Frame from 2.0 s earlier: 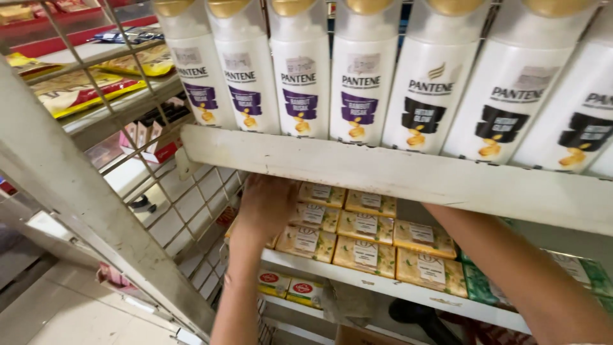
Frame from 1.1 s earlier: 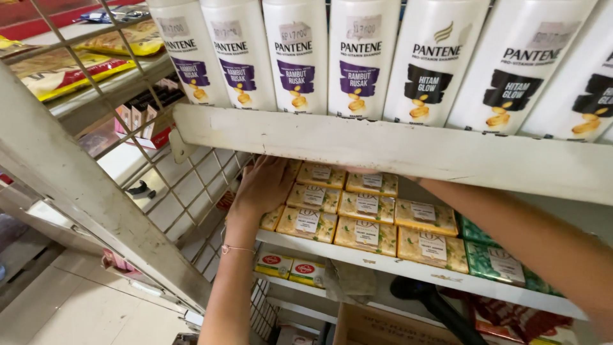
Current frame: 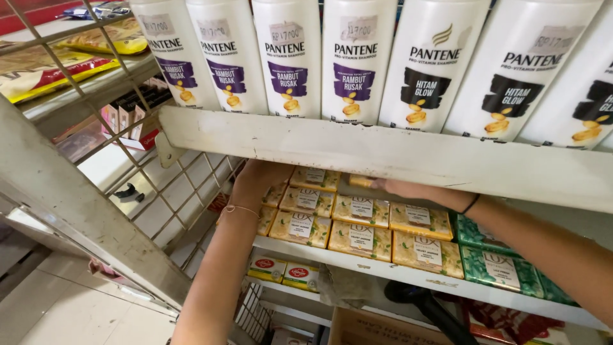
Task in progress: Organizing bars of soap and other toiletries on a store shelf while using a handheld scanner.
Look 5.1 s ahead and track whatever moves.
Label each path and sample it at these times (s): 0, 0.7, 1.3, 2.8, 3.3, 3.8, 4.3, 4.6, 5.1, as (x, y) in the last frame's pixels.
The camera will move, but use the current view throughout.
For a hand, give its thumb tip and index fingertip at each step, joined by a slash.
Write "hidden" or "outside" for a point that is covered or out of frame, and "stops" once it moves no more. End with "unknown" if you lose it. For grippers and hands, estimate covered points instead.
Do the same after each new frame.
yellow Lux soap bar: (420, 218) (420, 218) (404, 206) (358, 175) (362, 177) (364, 178) stops
left hand: (274, 204)/(274, 183) (333, 206)/(336, 182) (379, 242)/(372, 203) (375, 241)/(369, 203) (377, 240)/(374, 201) (375, 239)/(370, 201) (376, 239)/(371, 201) (380, 247)/(370, 202) (381, 248)/(371, 202)
right hand: (371, 185)/(365, 166) (408, 237)/(387, 194) (412, 224)/(417, 195) (375, 174)/(378, 168) (381, 176)/(380, 173) (375, 169)/(355, 171) (439, 196)/(426, 174) (421, 217)/(411, 192) (418, 270)/(402, 231)

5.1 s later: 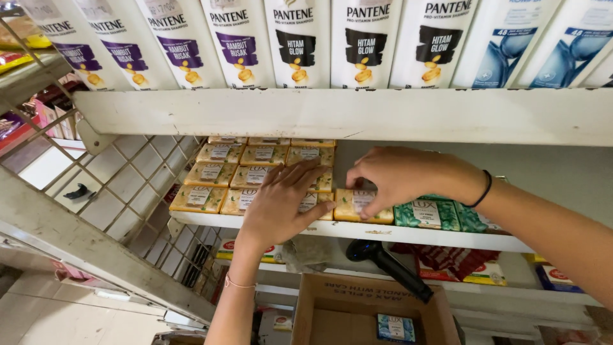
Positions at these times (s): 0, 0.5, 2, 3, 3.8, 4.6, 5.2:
yellow Lux soap bar: (363, 205) (363, 181) (363, 181) (363, 181) (358, 180) (355, 177) (366, 171)
left hand: (332, 205)/(321, 165) (332, 205)/(322, 167) (335, 235)/(323, 166) (337, 237)/(326, 166) (338, 237)/(325, 168) (337, 235)/(323, 171) (354, 240)/(347, 167)
right hand: (368, 221)/(353, 189) (368, 189)/(360, 155) (359, 219)/(327, 188) (371, 168)/(360, 150) (360, 192)/(346, 178) (360, 193)/(345, 161) (359, 222)/(362, 197)

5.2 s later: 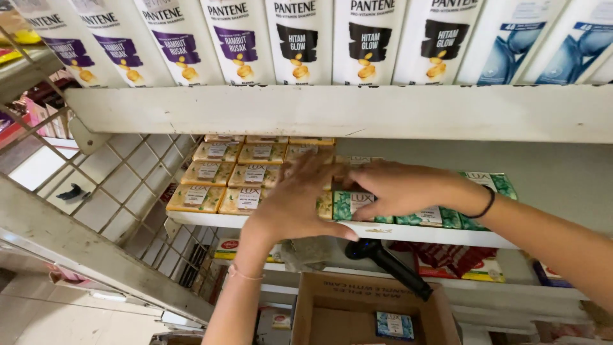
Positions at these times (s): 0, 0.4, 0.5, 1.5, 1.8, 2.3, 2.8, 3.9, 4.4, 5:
yellow Lux soap bar: (311, 140) (311, 140) (311, 140) (311, 140) (311, 140) (311, 140) (311, 140) (311, 140) (331, 152) (352, 165)
yellow Lux soap bar: (356, 163) (356, 163) (356, 163) (364, 205) stops
green Lux soap bar: (362, 206) (384, 176) (391, 163) (406, 157) (406, 157) (406, 157) (453, 151) hidden hidden (567, 218)
green Lux soap bar: (477, 221) (477, 221) (477, 221) (477, 221) (497, 213) (480, 217) stops
left hand: (353, 239)/(345, 166) (372, 240)/(355, 166) (371, 239)/(356, 168) (363, 230)/(365, 204) (362, 232)/(366, 208) (369, 239)/(374, 201) (500, 275)/(497, 199) (327, 192)/(315, 160) (319, 183)/(314, 156) (318, 185)/(314, 158)
right hand: (358, 221)/(360, 195) (383, 171)/(371, 150) (390, 156)/(376, 119) (472, 184)/(482, 153) (491, 216)/(511, 191) (450, 184)/(451, 163) (460, 145)/(457, 125) (359, 156)/(348, 136) (335, 139)/(328, 125) (361, 162)/(344, 157)

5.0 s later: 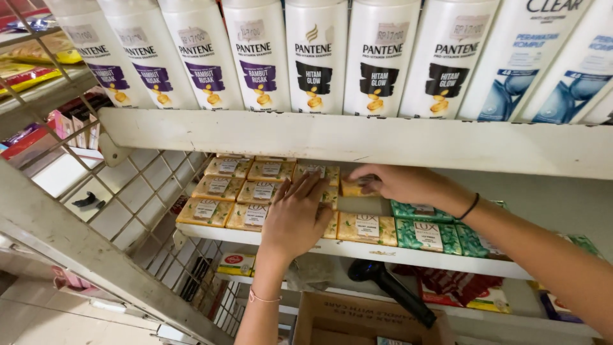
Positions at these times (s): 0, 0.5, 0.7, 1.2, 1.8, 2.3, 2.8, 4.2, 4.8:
yellow Lux soap bar: (360, 187) (357, 191) (359, 191) (361, 200) (372, 198) (376, 197) (380, 203) (360, 195) (360, 195)
green Lux soap bar: (420, 211) (420, 211) (420, 211) (424, 209) (428, 207) (434, 202) (417, 205) (415, 200) (415, 200)
left hand: (327, 205)/(323, 178) (327, 205)/(324, 179) (327, 205)/(325, 179) (329, 205)/(325, 181) (366, 205)/(367, 184) (374, 203)/(387, 185) (375, 205)/(391, 193) (364, 271)/(373, 262) outside/(352, 334)
right hand: (369, 184)/(352, 179) (363, 198)/(350, 186) (364, 203)/(353, 186) (367, 213)/(352, 200) (417, 224)/(392, 192) (421, 214)/(406, 187) (410, 217)/(402, 196) (468, 315)/(466, 298) outside

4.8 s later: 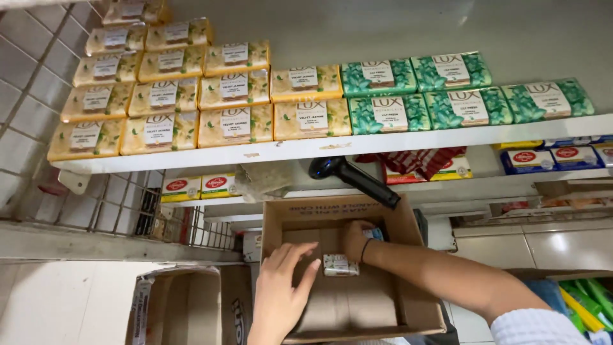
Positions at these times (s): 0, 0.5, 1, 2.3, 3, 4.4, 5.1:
blue Lux soap bar: (372, 235) (318, 275) (298, 270) (295, 268) (319, 263) (518, 61) (526, 66)
black handheld barcode scanner: (353, 178) (353, 178) (335, 177) (355, 290) (338, 180) (385, 191) (385, 191)
left hand: (316, 263)/(312, 246) (322, 275)/(305, 237) (298, 260)/(300, 237) (278, 247)/(305, 227) (311, 260)/(301, 242) (551, 208)/(579, 139) (533, 220)/(569, 146)
right hand: (357, 250)/(356, 241) (309, 270)/(311, 239) (330, 197)/(340, 160) (384, 298)/(372, 259) (341, 198)/(346, 167) (558, 49)/(532, 40) (557, 59)/(528, 47)

